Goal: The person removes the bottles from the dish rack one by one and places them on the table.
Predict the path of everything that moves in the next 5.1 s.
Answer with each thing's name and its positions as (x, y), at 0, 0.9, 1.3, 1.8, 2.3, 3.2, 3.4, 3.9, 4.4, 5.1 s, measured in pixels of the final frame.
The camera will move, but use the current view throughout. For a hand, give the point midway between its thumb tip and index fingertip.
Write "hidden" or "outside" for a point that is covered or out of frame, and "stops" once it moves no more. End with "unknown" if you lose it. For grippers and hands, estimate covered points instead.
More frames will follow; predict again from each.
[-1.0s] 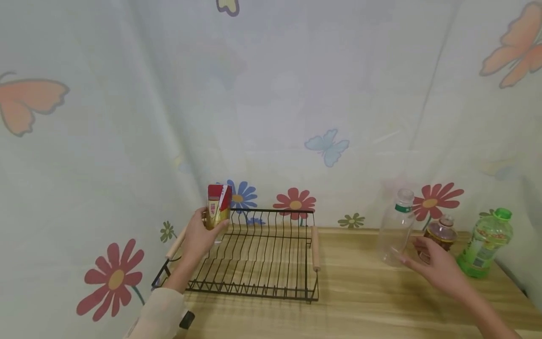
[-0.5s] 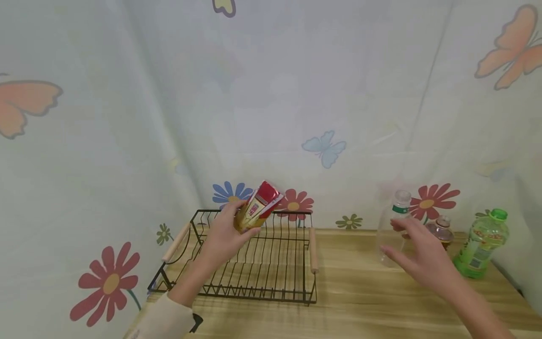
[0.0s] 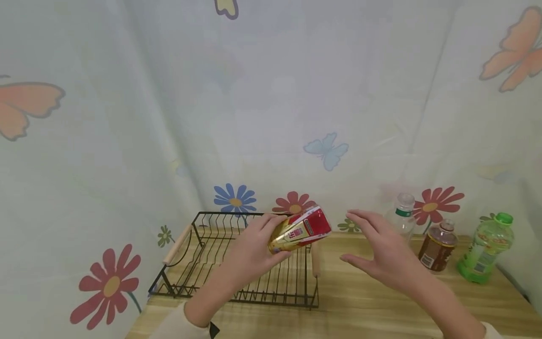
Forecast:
red and yellow labeled bottle: (297, 232) (316, 243) (320, 244) (319, 245) (320, 244) (323, 234) (332, 229) (347, 220) (347, 233) (350, 241)
left hand: (285, 233) (307, 243) (308, 242) (311, 243) (312, 243) (304, 231) (289, 233) (270, 274) (267, 298) (266, 299)
right hand: (338, 234) (317, 243) (318, 242) (319, 244) (320, 243) (328, 235) (335, 231) (340, 222) (340, 231) (343, 236)

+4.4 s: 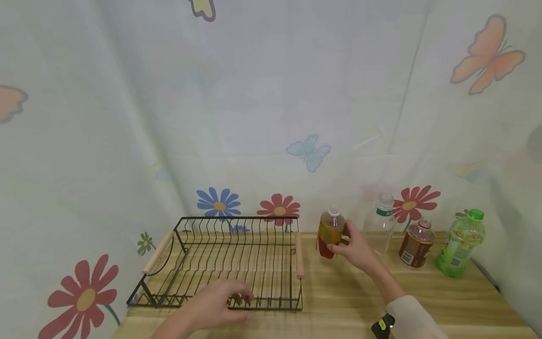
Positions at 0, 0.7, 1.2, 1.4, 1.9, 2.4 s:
right hand: (324, 231) (327, 236) (328, 239) (328, 239) (327, 241) (325, 244)

